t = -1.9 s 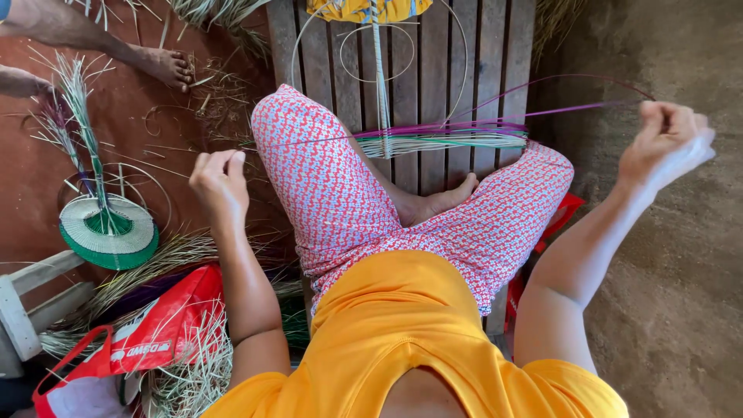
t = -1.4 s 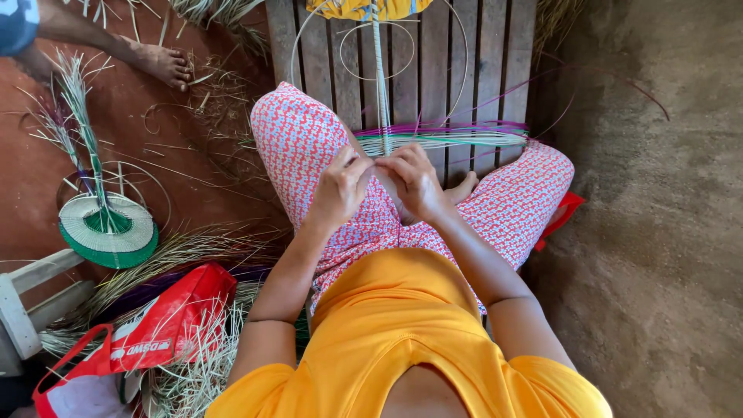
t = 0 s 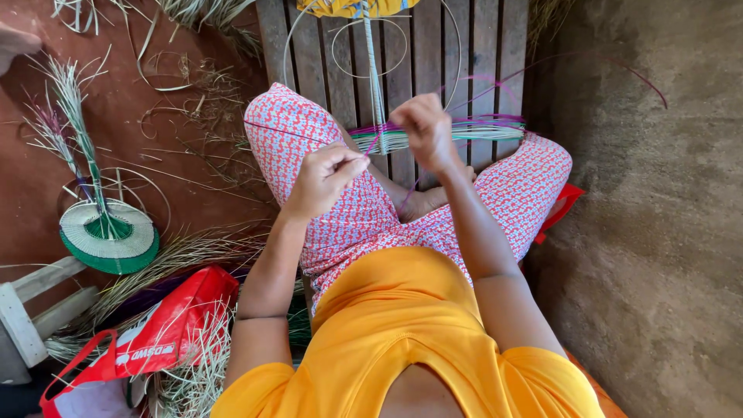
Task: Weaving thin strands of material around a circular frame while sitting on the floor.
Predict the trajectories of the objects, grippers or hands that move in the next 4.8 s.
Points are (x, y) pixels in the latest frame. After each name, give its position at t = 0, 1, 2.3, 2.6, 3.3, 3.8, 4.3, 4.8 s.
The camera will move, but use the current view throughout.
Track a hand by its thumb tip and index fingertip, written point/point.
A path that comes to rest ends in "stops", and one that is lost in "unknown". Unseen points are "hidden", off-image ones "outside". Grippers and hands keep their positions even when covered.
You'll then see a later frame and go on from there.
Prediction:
thin purple strand: (464, 102) (137, 137) (518, 131) (513, 76) (451, 99) (436, 115) (437, 113) (442, 112)
left hand: (362, 161)/(367, 167) outside (259, 130)/(261, 133) (279, 122)/(282, 122) (384, 120)/(382, 117) (372, 118)/(367, 111) (367, 119)/(364, 111) (368, 124)/(369, 118)
right hand: (397, 113)/(395, 122) (474, 102)/(485, 76) outside (740, 80)/outside (398, 124)/(401, 127) (392, 114)/(393, 115) (385, 115)/(388, 114) (384, 118)/(386, 119)

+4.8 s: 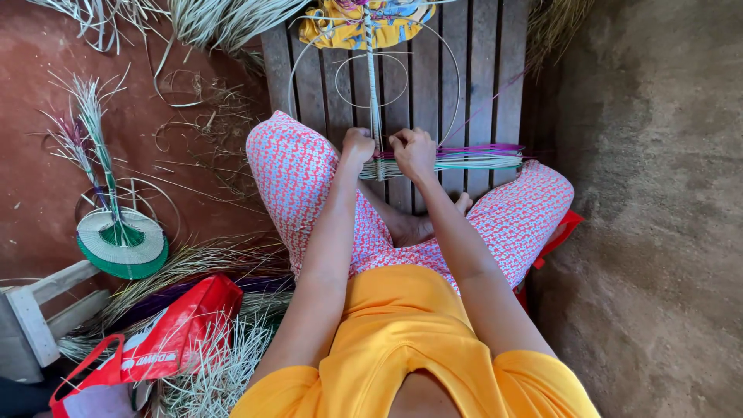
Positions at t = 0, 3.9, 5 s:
thin purple strand: (447, 134) (430, 152) hidden
left hand: (375, 142)/(376, 136) (182, 134)/(168, 117) (353, 11)/(350, 8)
right hand: (389, 138)/(392, 139) (506, 149)/(569, 111) (498, 154)/(537, 124)

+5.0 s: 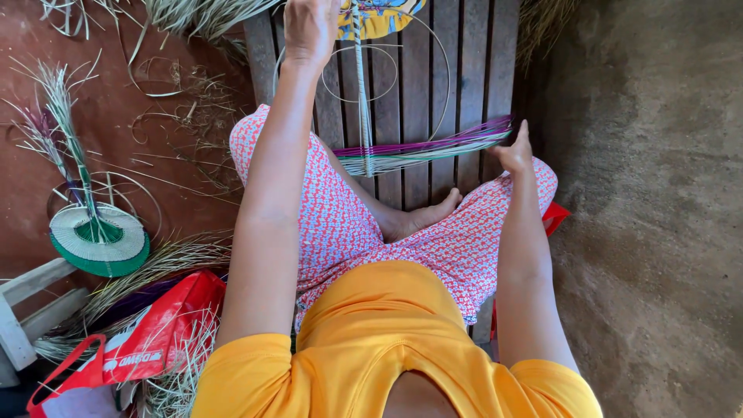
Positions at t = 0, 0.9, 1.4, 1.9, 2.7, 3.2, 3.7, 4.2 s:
thin purple strand: hidden (285, 65) (336, 102) (342, 138) (317, 121) (324, 122) (391, 192) (416, 149)
left hand: outside (265, 178)/(271, 177) (360, 182)/(361, 185) (352, 208)/(353, 210) (352, 197)/(354, 197) (343, 219)/(344, 224) (256, 273)/(259, 276) (256, 223)/(252, 228)
right hand: (485, 148)/(524, 117) (470, 137)/(460, 147) (374, 182)/(366, 172) (406, 151)/(400, 152) (377, 189)/(370, 179) (399, 153)/(395, 158) (511, 118)/(513, 121) (541, 118)/(580, 103)

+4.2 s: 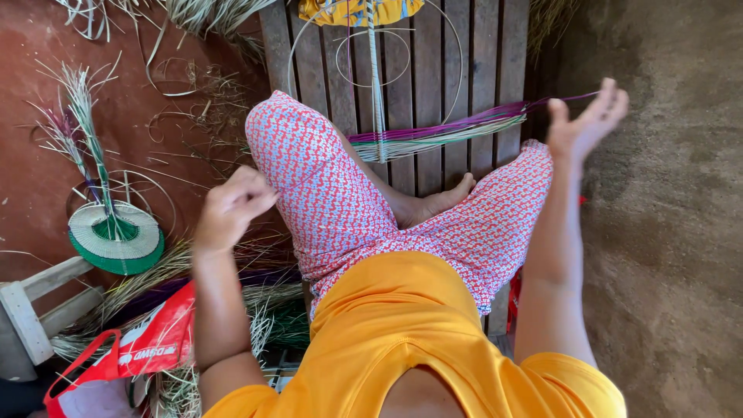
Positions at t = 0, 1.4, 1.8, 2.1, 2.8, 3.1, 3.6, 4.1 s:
thin purple strand: (430, 128) (307, 136) (262, 144) (233, 160) (506, 115) (368, 169) (386, 169) (415, 170)
left hand: (275, 198)/(272, 203) (364, 146)/(364, 146) (351, 155)/(352, 154) (305, 167)/(306, 166) (343, 170)/(350, 157) (356, 173)/(361, 171) (362, 203)/(362, 203) (338, 229)/(340, 231)
right hand: (553, 99)/(592, 81) (372, 154)/(368, 149) (373, 134)/(374, 136) (387, 127)/(389, 131) (373, 154)/(371, 159) (366, 167)/(366, 171) (417, 128)/(418, 131) (494, 106)/(496, 107)

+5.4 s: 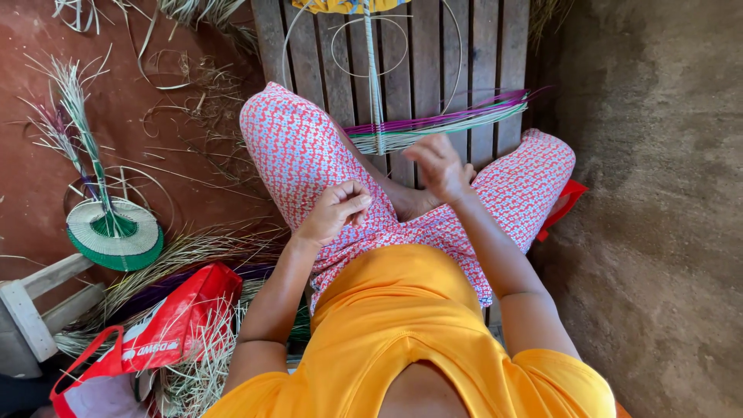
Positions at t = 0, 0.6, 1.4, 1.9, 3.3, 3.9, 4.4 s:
thin purple strand: (389, 183) (427, 172) (445, 112) (464, 135) (395, 127) stops
left hand: (369, 199)/(369, 201) (335, 225)/(334, 228) (392, 163)/(392, 162) (225, 114)/(229, 117) (357, 98)/(353, 84) (381, 117)/(379, 116) (382, 119)/(378, 115)
right hand: (419, 154)/(406, 155) (547, 102)/(544, 106) (443, 160)/(436, 166) (648, 152)/(646, 151) (411, 125)/(410, 125) (398, 110)/(399, 108) (402, 109)/(401, 109)

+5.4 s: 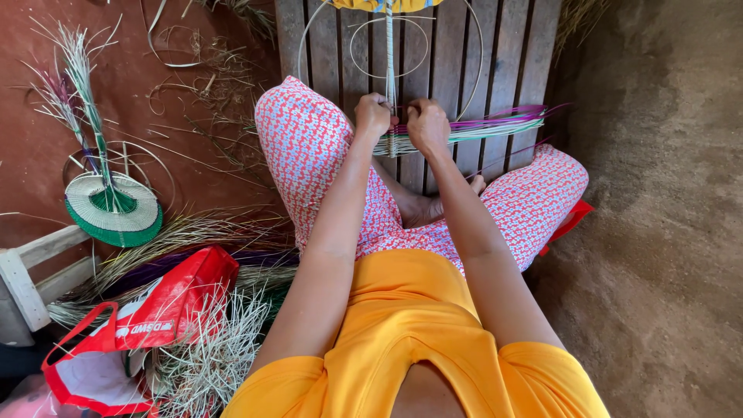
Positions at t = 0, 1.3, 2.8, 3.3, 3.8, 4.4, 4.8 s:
thin purple strand: (399, 123) (357, 90) (402, 131) (403, 130) (404, 127) (396, 123) (396, 127)
left hand: (389, 103)/(390, 100) (272, 64)/(267, 62) unknown
right hand: (407, 107)/(409, 106) (392, 120)/(401, 96) outside unknown

